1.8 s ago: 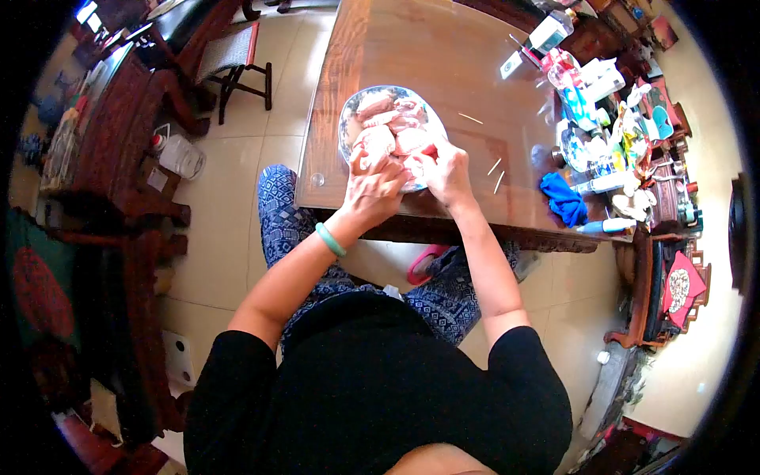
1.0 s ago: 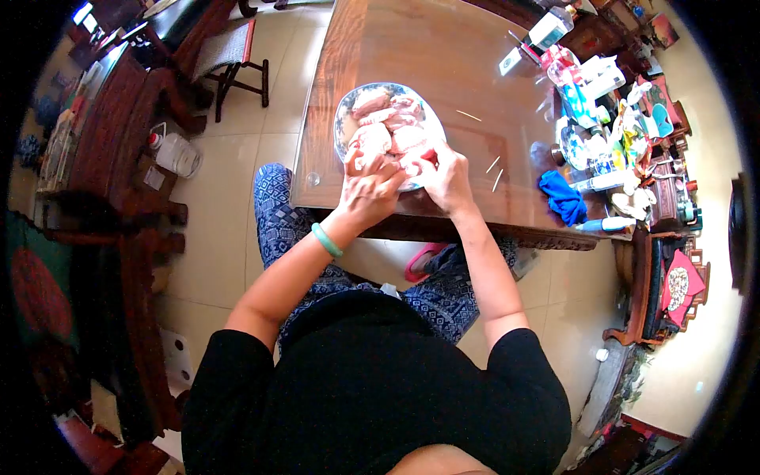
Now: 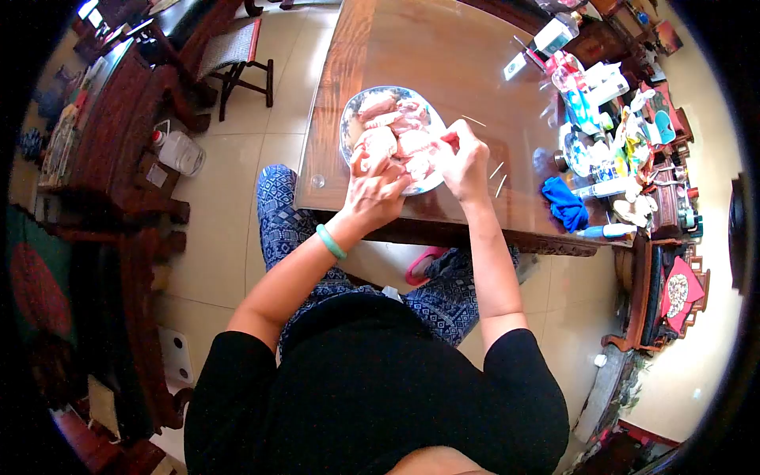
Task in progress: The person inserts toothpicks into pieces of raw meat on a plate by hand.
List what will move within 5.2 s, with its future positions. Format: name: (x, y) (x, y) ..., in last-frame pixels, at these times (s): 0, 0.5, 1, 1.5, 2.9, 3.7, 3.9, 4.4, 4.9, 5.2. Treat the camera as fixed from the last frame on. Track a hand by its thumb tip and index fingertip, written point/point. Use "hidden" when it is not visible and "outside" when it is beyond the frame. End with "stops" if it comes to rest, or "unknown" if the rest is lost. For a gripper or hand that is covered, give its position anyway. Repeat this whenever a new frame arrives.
wooden toothpick: (435, 141) (428, 145) (415, 159) (426, 147) (424, 165) (429, 144) (430, 146) (444, 145) (463, 159) (459, 165)
left hand: (400, 190)/(408, 182) (400, 189)/(410, 181) (402, 187)/(410, 178) (400, 190)/(409, 177) (402, 189)/(408, 181) (402, 188)/(407, 181) (401, 189)/(407, 182) (405, 190)/(412, 179) (419, 166)/(410, 162) (432, 161)/(409, 161)
right hand: (436, 141)/(443, 136) (428, 142)/(436, 140) (416, 148)/(421, 142) (428, 142)/(435, 136) (429, 159)/(431, 150) (427, 144)/(433, 134) (430, 141)/(436, 135) (445, 142)/(452, 140) (473, 154)/(481, 161) (465, 160)/(474, 167)

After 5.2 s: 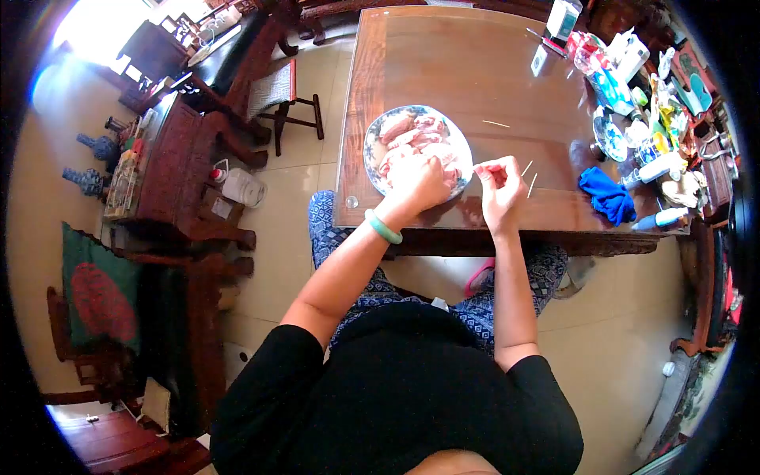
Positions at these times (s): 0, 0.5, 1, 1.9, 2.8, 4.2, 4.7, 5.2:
wooden toothpick: (473, 170) (476, 167) (468, 170) (446, 150) (445, 153) (439, 167) (434, 153) (437, 149)
raw chicken wing: (449, 175) (440, 172) (406, 118) stops
raw chicken wing: (438, 153) (438, 153) (438, 153) (441, 165) stops
left hand: (450, 171)/(430, 173) (454, 173)/(426, 176) (405, 125)/(397, 117) (444, 189)/(438, 183) (431, 199)/(436, 186) stops
right hand: (478, 164)/(488, 169) (485, 160)/(494, 165) (476, 162)/(485, 167) (450, 145)/(451, 141) (443, 152)/(446, 148) (441, 159)/(444, 155) (438, 150)/(436, 149) (439, 145)/(440, 143)

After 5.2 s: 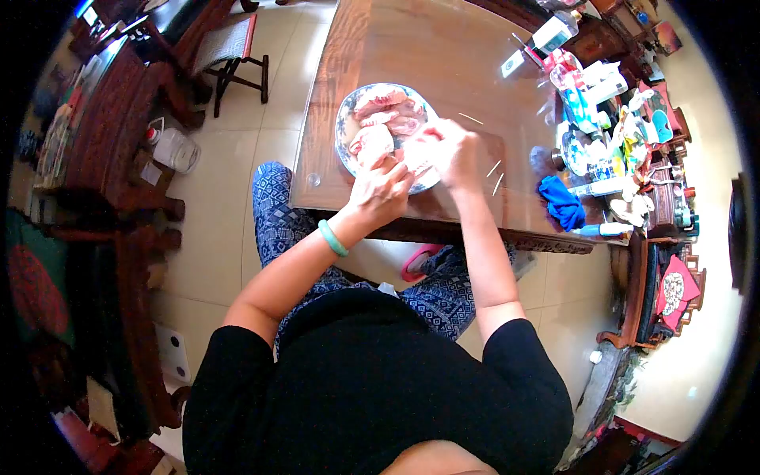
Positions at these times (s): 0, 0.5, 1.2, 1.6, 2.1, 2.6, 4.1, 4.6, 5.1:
wooden toothpick: (420, 137) (434, 136) (438, 149) (439, 146) (429, 148) (419, 159) (464, 152) (467, 174) (460, 170)
raw chicken wing: (417, 154) (419, 154) (418, 153) (420, 154) (417, 157) (414, 157) (424, 153) (417, 156) (418, 138)
left hand: (401, 185)/(409, 177) (403, 187)/(406, 181) (403, 187)/(406, 181) (399, 185)/(411, 177) (400, 187)/(412, 179) (402, 185)/(412, 177) (411, 175)/(426, 169) (421, 155)/(416, 149) (416, 130)/(415, 116)
right hand: (423, 133)/(425, 131) (435, 133)/(440, 129) (445, 144)/(449, 138) (438, 147)/(442, 143) (431, 148)/(433, 146) (423, 153)/(421, 149) (476, 148)/(481, 147) (480, 171)/(485, 173) (472, 167)/(477, 166)

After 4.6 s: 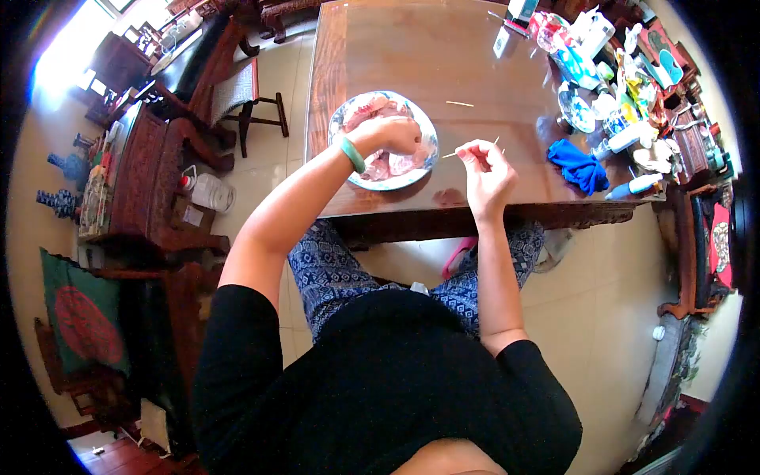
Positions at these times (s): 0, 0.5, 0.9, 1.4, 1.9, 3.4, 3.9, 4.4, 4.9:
wooden toothpick: (450, 154) (442, 152) (426, 132) (400, 127) (410, 122) (411, 143) (416, 139) (421, 138) (419, 133)
raw chicken wing: (411, 152) (404, 135) (406, 148) stops
left hand: (412, 150)/(410, 145) (399, 128)/(397, 115) (409, 174)/(401, 162) (402, 188)/(403, 166) (397, 187)/(401, 167) (398, 189)/(403, 172) (400, 189)/(403, 177) (397, 186)/(401, 174) (402, 189)/(405, 171)
right hand: (461, 148)/(467, 149) (453, 146)/(458, 145) (434, 130)/(438, 128) (406, 122)/(406, 116) (414, 119)/(417, 115) (418, 134)/(421, 131) stops

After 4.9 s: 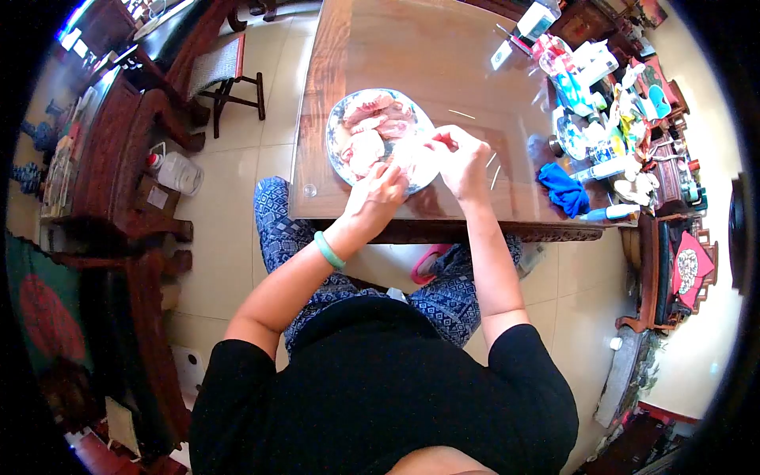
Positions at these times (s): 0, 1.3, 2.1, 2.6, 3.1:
wooden toothpick: (427, 141) (419, 140) (419, 135) (427, 132) (415, 157)
right hand: (425, 143)/(429, 139) (421, 142)/(423, 138) (423, 135)/(426, 130) (433, 131)/(438, 126) (422, 151)/(423, 149)

